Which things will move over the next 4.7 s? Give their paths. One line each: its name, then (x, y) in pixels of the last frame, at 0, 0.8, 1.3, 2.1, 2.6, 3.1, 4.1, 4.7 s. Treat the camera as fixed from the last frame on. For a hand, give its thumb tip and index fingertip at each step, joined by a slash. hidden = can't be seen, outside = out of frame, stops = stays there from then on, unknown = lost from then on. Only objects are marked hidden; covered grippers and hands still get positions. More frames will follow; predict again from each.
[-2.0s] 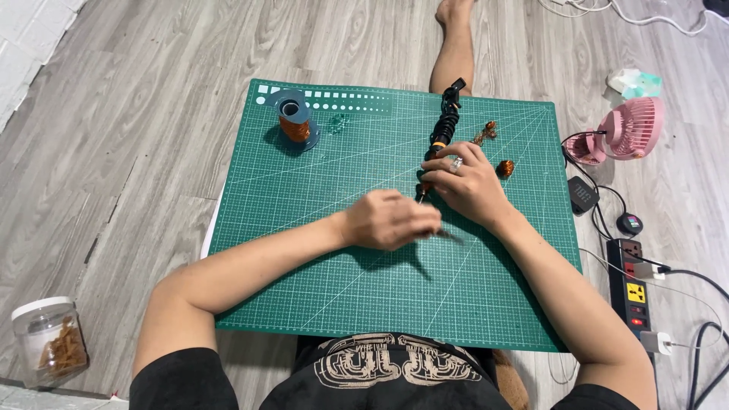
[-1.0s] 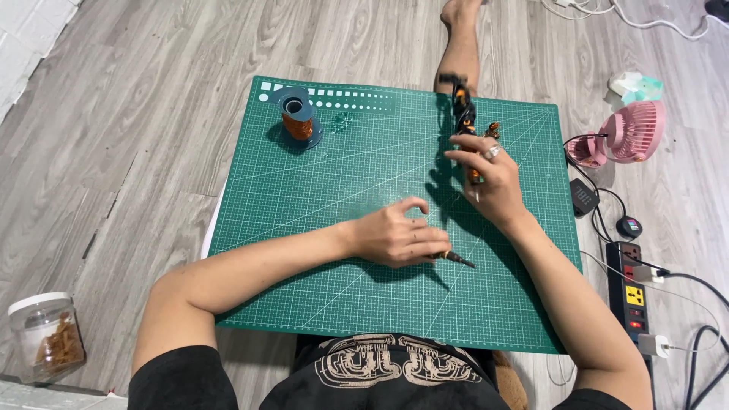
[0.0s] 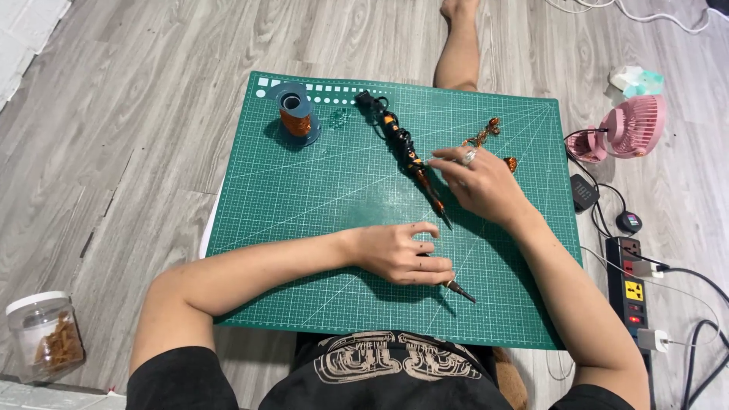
black and orange soldering iron with wrapped cord: (407, 154) (407, 154) (407, 154) (405, 151) (402, 145) (410, 130) (399, 146) (396, 143)
brown-handled pointed tool with copper collar: (441, 278) (421, 190) (422, 193) (426, 199) (423, 192) (424, 193) (416, 182) (415, 184)
left hand: (438, 280)/(452, 274) (427, 201)/(431, 180) (431, 204)/(431, 182) (433, 208)/(435, 186) (429, 203)/(432, 181) (430, 202)/(431, 183) (420, 192)/(422, 171) (420, 192)/(422, 173)
right hand: (447, 169)/(431, 165) (456, 202)/(452, 199) (455, 208)/(456, 207) (463, 224)/(463, 208) (457, 211)/(460, 202) (467, 177)/(463, 184) (461, 220)/(456, 204) (459, 209)/(468, 205)

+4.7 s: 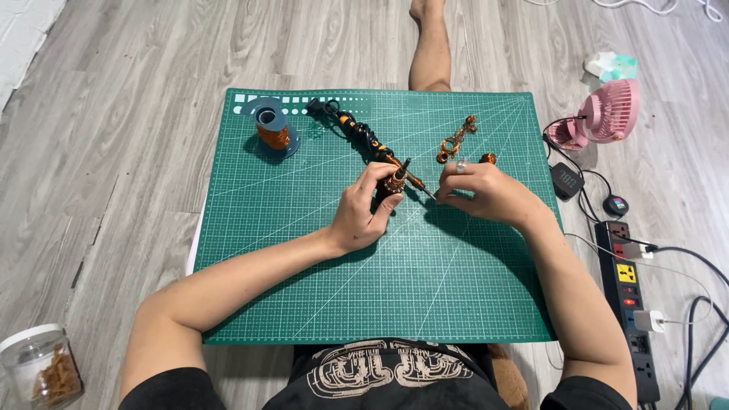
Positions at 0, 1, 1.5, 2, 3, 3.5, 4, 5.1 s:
black and orange soldering iron with wrapped cord: (372, 145) (373, 147) (375, 143) (368, 161) (366, 170) (365, 159) (368, 164) (371, 162)
brown-handled pointed tool with copper collar: (394, 183) (387, 179) (391, 181) (393, 190) (401, 196) stops
left hand: (400, 191)/(400, 172) (396, 189)/(395, 168) (397, 190)/(397, 172) (404, 197)/(404, 178) (409, 205)/(409, 186) stops
right hand: (441, 204)/(450, 200) (444, 208)/(445, 196) (442, 186)/(474, 194) (468, 195)/(449, 184) (445, 208)/(449, 199) (455, 176)/(454, 171) (464, 184)/(457, 179) (460, 172)/(460, 165)

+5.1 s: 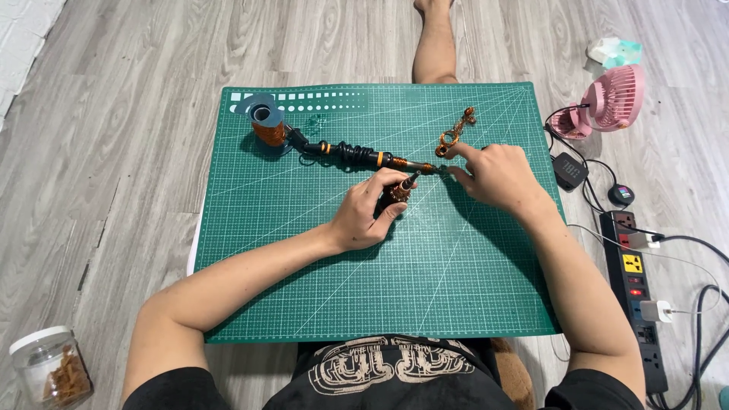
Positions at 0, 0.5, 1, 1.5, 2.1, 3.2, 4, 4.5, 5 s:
right hand: (459, 166)/(459, 158) (460, 179)/(462, 175) (461, 146)/(465, 145) (452, 166)/(453, 157) (463, 173)/(457, 166) (456, 159)/(457, 159) (454, 166)/(447, 166) (461, 184)/(454, 180) (455, 175)/(453, 171)

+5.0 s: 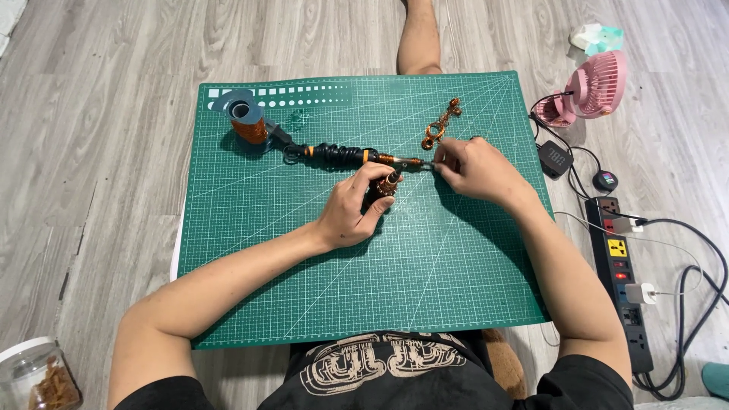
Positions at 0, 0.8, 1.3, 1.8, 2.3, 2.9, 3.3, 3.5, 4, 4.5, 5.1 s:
right hand: (443, 168)/(440, 165) (435, 146)/(441, 141) (446, 163)/(446, 159) (446, 157)/(439, 158) (438, 162)/(438, 158) (449, 160)/(446, 160) (448, 161)/(443, 161) (440, 169)/(441, 165) (444, 154)/(447, 155) (445, 151)/(454, 163) (442, 168)/(436, 156)

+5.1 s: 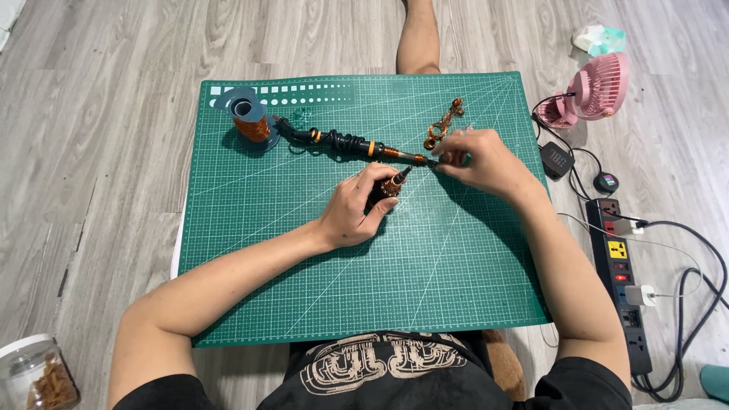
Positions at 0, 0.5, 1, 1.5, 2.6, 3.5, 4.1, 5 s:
brown-handled pointed tool with copper collar: (392, 186) (393, 186) (393, 186) (371, 162) (382, 168) (396, 197) stops
left hand: (397, 196)/(396, 177) (397, 197)/(398, 177) (398, 198)/(398, 178) (378, 168)/(381, 153) (389, 176)/(390, 157) (400, 205)/(405, 181) stops
right hand: (444, 167)/(437, 155) (444, 164)/(443, 159) (452, 160)/(454, 160) (474, 119)/(480, 111) (424, 170)/(415, 172) (423, 167)/(417, 171) (411, 182)/(413, 180) (410, 172)/(415, 178)

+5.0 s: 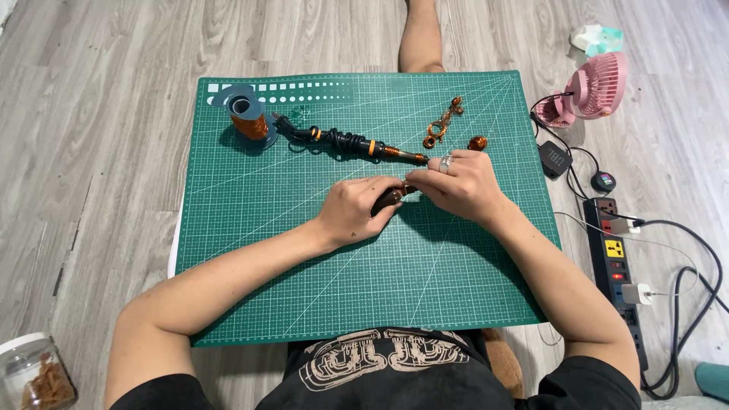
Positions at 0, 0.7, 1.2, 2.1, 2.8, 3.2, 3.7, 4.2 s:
left hand: (397, 202)/(402, 185) (400, 206)/(406, 189) (393, 194)/(394, 175) (401, 208)/(409, 187) (396, 209)/(404, 189) (400, 214)/(406, 195) (396, 192)/(392, 174) (403, 209)/(406, 189)
right hand: (410, 172)/(414, 178) (412, 176)/(414, 177) (411, 180)/(409, 179) (412, 173)/(420, 176) (410, 183)/(416, 187) (408, 182)/(415, 181) (410, 192)/(409, 191) (412, 178)/(416, 178)

